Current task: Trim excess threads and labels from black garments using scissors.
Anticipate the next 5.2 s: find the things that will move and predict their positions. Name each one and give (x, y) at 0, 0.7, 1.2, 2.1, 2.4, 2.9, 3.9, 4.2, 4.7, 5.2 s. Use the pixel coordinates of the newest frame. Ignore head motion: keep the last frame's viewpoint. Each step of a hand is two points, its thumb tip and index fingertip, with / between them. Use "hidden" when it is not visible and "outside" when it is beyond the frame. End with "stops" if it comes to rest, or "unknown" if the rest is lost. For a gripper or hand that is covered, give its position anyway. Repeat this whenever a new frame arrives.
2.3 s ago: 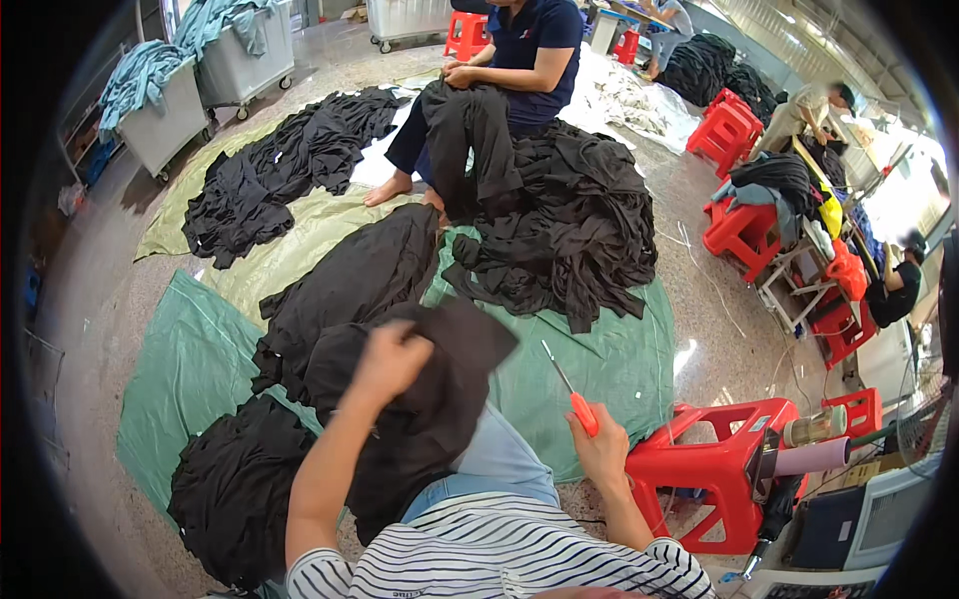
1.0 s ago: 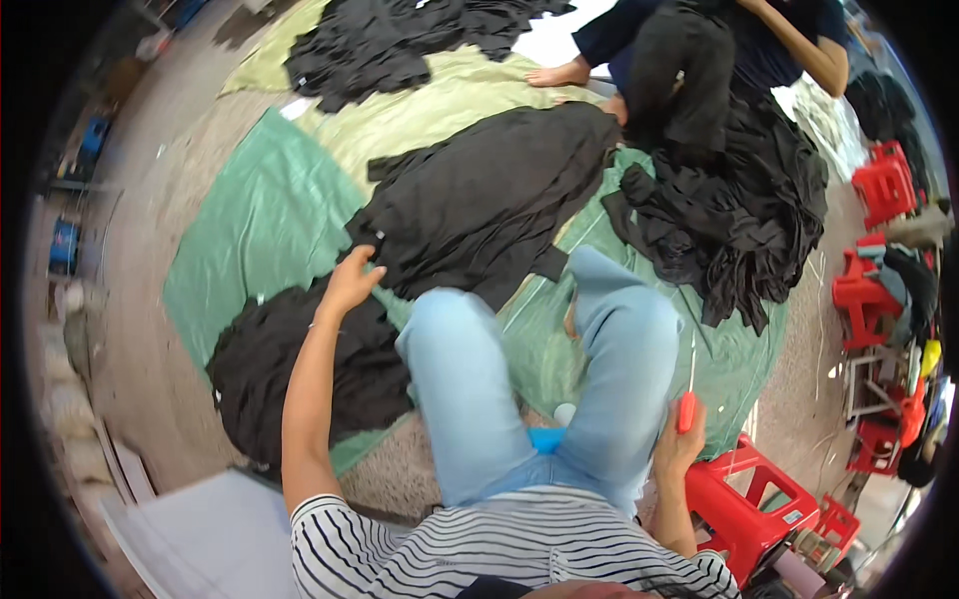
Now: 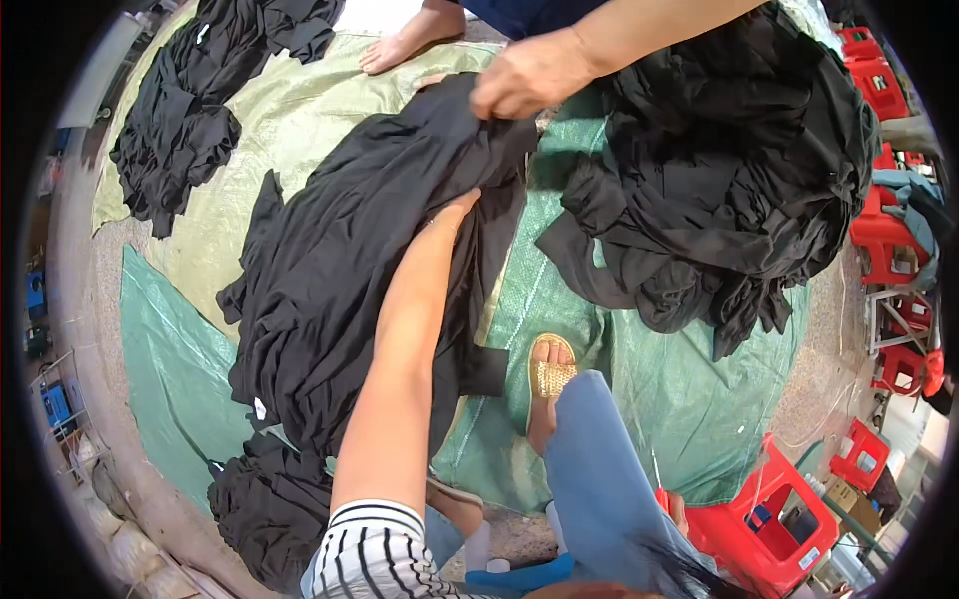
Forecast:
red-handled trimming tool: (661, 499) (632, 490) (634, 496) (650, 483) (656, 478) (722, 474) hidden hidden (892, 506) outside
stack of black garments: (367, 262) (373, 270) (367, 273) (229, 347) (155, 578) outside outside stops
left hand: (487, 192)/(441, 147) (535, 272)/(525, 210) (474, 200)/(464, 134) (155, 397)/(160, 343) unknown
right hand: (641, 505)/(655, 495) (618, 502)/(632, 491) (623, 507)/(636, 492) (653, 481)/(659, 466) (653, 487)/(663, 477) (709, 481)/(723, 469) unknown

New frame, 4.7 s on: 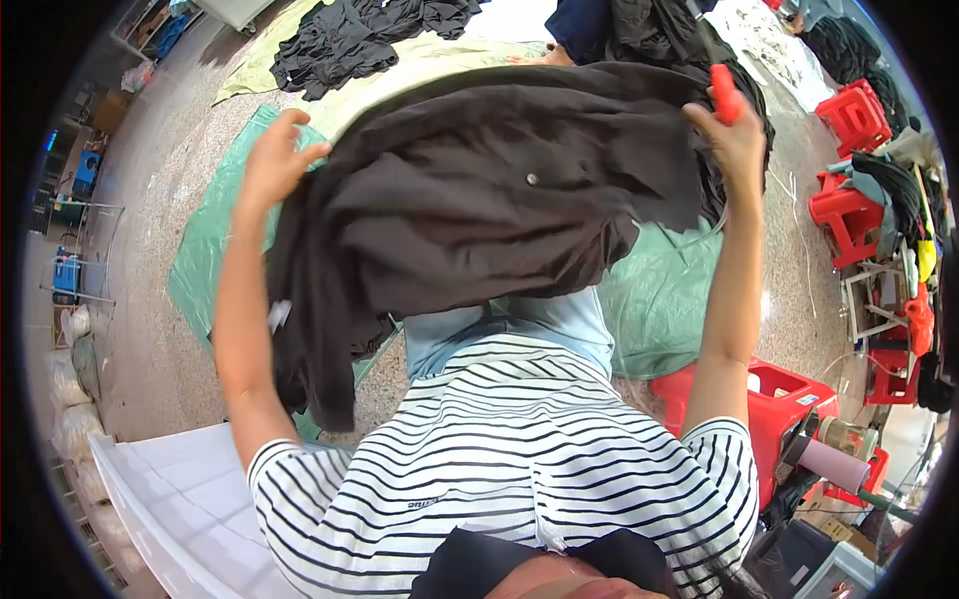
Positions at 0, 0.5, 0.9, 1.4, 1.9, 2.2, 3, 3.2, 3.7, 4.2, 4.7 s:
red-handled trimming tool: (722, 88) (656, 234) (622, 261) (611, 259) (644, 239) (635, 237) (645, 291) (644, 291) (650, 290) (714, 290) (714, 253)
black garment: (487, 195) (455, 172) (458, 163) (468, 160) (497, 177) (498, 176) (510, 192) (517, 181) (522, 164) (533, 147) (269, 233)
left hand: (327, 147)/(318, 128) (540, 201)/(534, 196) (533, 179)/(540, 161) (528, 177)/(530, 168) (559, 155)/(561, 150) (563, 152)/(562, 144) (568, 187)/(560, 188) (580, 178)/(576, 189) (583, 164)/(567, 178) (501, 69)/(511, 62) (105, 241)/(110, 231)
right hand: (694, 113)/(712, 102) (635, 246)/(654, 209) (604, 274)/(628, 264) (595, 271)/(623, 272) (628, 246)/(653, 250) (622, 247)/(646, 252) (625, 294)/(649, 295) (626, 296)/(650, 297) (632, 289)/(653, 287) (698, 286)/(709, 284) (697, 250)/(709, 240)

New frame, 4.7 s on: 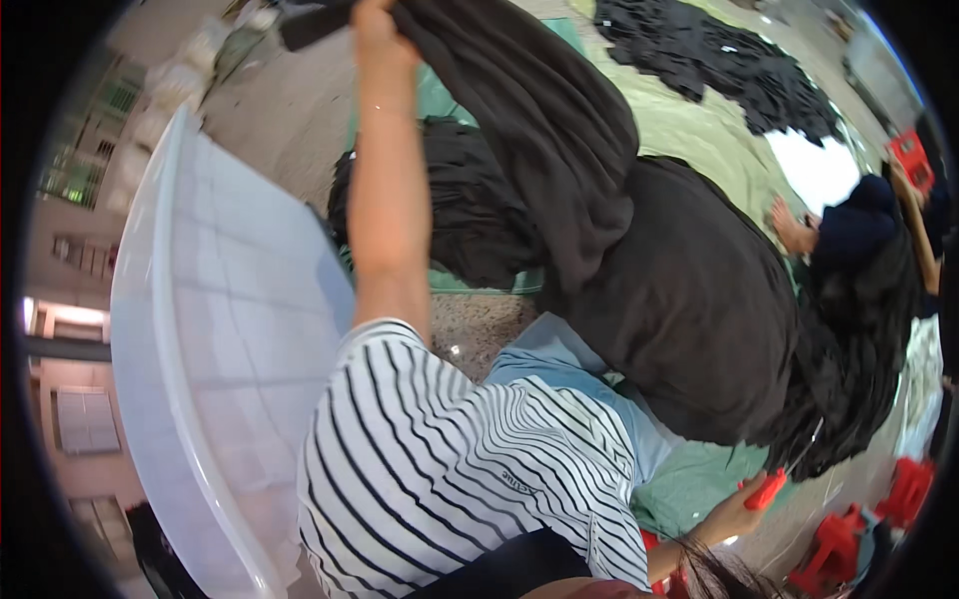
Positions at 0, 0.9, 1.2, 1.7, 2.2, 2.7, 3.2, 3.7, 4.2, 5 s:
red-handled trimming tool: (769, 487) (774, 427) (796, 350) hidden hidden (752, 471) (705, 447) (701, 436) (734, 454) (726, 472)
black garment: (539, 127) (560, 205) stops
black garment: (682, 292) (682, 292) (670, 296) (729, 399) (737, 104) (777, 127) hidden hidden hidden hidden
black garment: hidden hidden hidden (741, 319) (741, 319) (741, 319) (708, 326) (700, 324) (700, 322) (707, 332)
left hand: outside (727, 323)/(752, 311) (763, 255)/(761, 245) (664, 384)/(700, 362) unknown
right hand: (765, 474)/(774, 475) (764, 415)/(775, 417) (776, 358)/(788, 353) unknown

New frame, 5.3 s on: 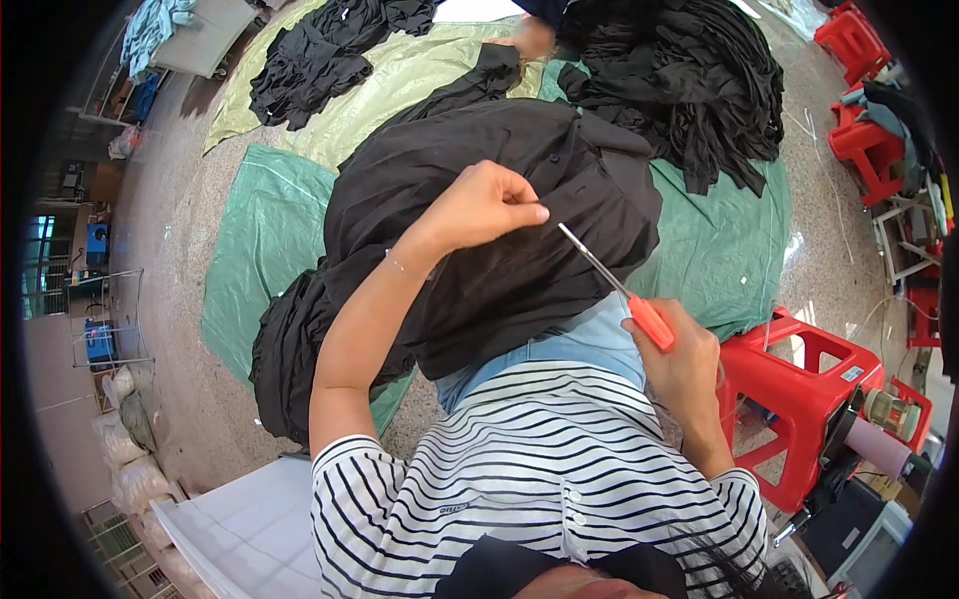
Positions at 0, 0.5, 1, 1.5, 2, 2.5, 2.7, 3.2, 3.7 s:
red-handled trimming tool: (644, 316) (670, 297) (744, 291) (744, 249) (718, 195) (686, 192) (658, 208) (673, 278) (687, 263)
black garment: (498, 240) (498, 228) (516, 178) (331, 248) (173, 430) (300, 340) stops
black garment: hidden hidden hidden (514, 210) (514, 210) (514, 210) (514, 226) (497, 248) (506, 269)
left hand: (541, 215)/(529, 217) (581, 194)/(563, 193) (397, 152)/(396, 128) (204, 260)/(206, 242) (105, 424)/(101, 418) (463, 178)/(456, 135) (470, 190)/(474, 179) (391, 247)/(401, 235) (473, 281)/(471, 272)
right hand: (628, 326)/(647, 308) (653, 305)/(674, 299) (720, 281)/(729, 277) (718, 245)/(725, 238) (701, 201)/(710, 196) (661, 201)/(674, 185) (630, 224)/(650, 191) (663, 297)/(670, 269) (673, 278)/(688, 250)

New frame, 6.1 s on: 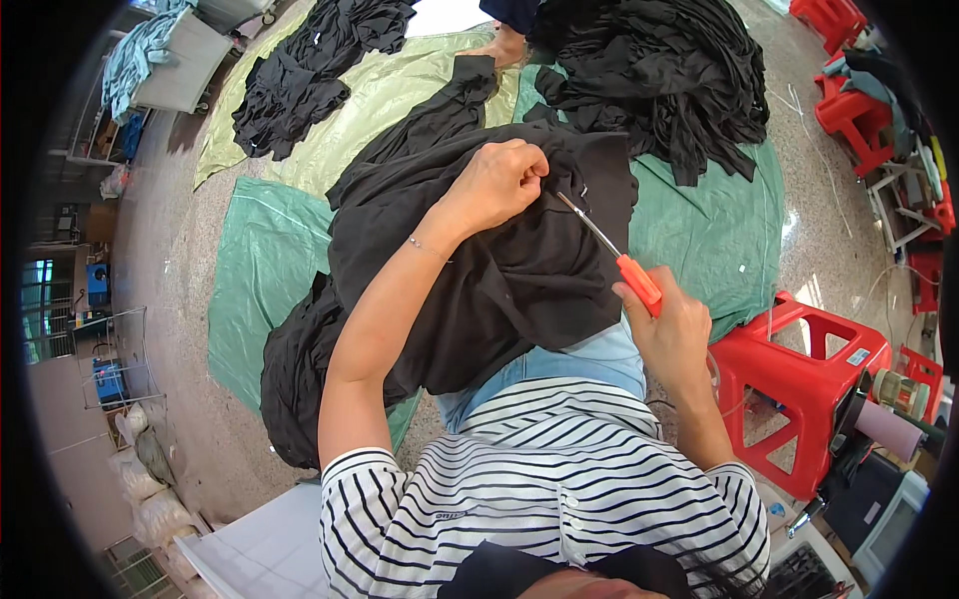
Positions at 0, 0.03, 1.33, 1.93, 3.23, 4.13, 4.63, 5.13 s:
red-handled trimming tool: (634, 279) (634, 279) (594, 342) (625, 343) (698, 271) (706, 213) (679, 194) (684, 251)
black garment: (494, 262) (494, 263) (470, 290) (478, 293) (345, 348) (224, 437) (302, 389) (302, 389)
black garment: hidden hidden hidden hidden (474, 234) (474, 234) (496, 237) (502, 213)
left hand: (532, 178)/(537, 171) (532, 178)/(536, 172) (499, 231)/(487, 232) (499, 295)/(487, 267) (275, 395)/(268, 349) (220, 387)/(212, 373) (433, 204)/(424, 191) (491, 236)/(495, 216)
right hand: (619, 289)/(646, 289) (618, 289)/(646, 289) (580, 355)/(604, 342) (610, 356)/(630, 342) (677, 273)/(687, 263) (683, 216)/(695, 215) (659, 196)/(670, 179) (664, 261)/(678, 239)

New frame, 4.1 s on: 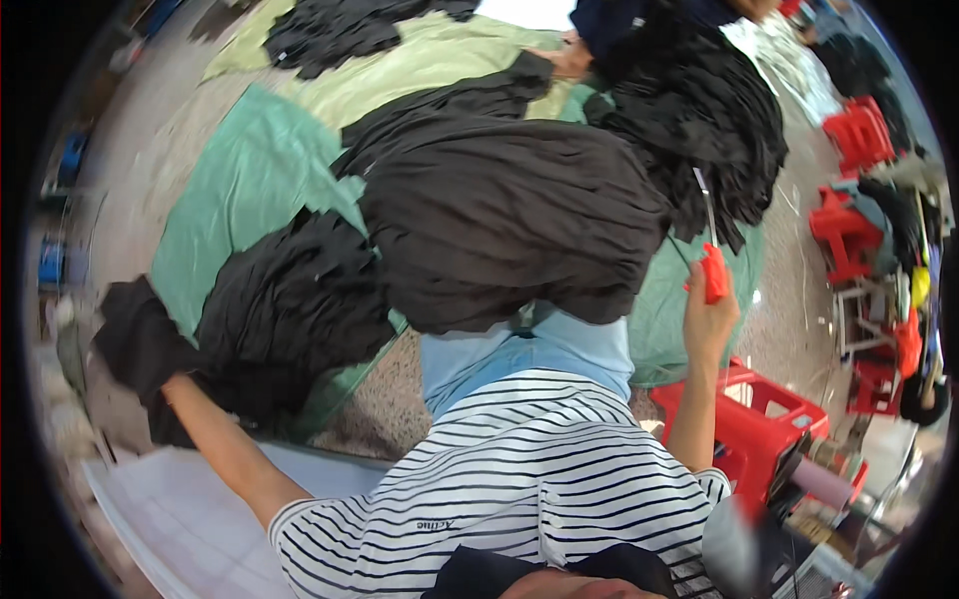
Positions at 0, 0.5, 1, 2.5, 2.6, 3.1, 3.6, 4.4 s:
red-handled trimming tool: (715, 268) (690, 246) (688, 294) (683, 349) (678, 343) (657, 337) (681, 323) (664, 301)
black garment: (157, 352) (310, 311) stops
black garment: (509, 217) (528, 225) (561, 203) (539, 233) (541, 235) (538, 224) (537, 202) (544, 223)
left hand: (168, 294)/(163, 276) (479, 172)/(474, 157) (543, 221)/(555, 204) (613, 230)/(621, 223) (610, 231)/(620, 224) (600, 222)/(606, 208) (629, 231)/(636, 226) (590, 192)/(597, 185)
right hand: (696, 264)/(703, 267) (674, 242)/(685, 231) (670, 297)/(685, 282) (669, 351)/(685, 355) (665, 349)/(681, 353) (643, 342)/(664, 342) (665, 324)/(680, 326) (647, 302)/(665, 308)

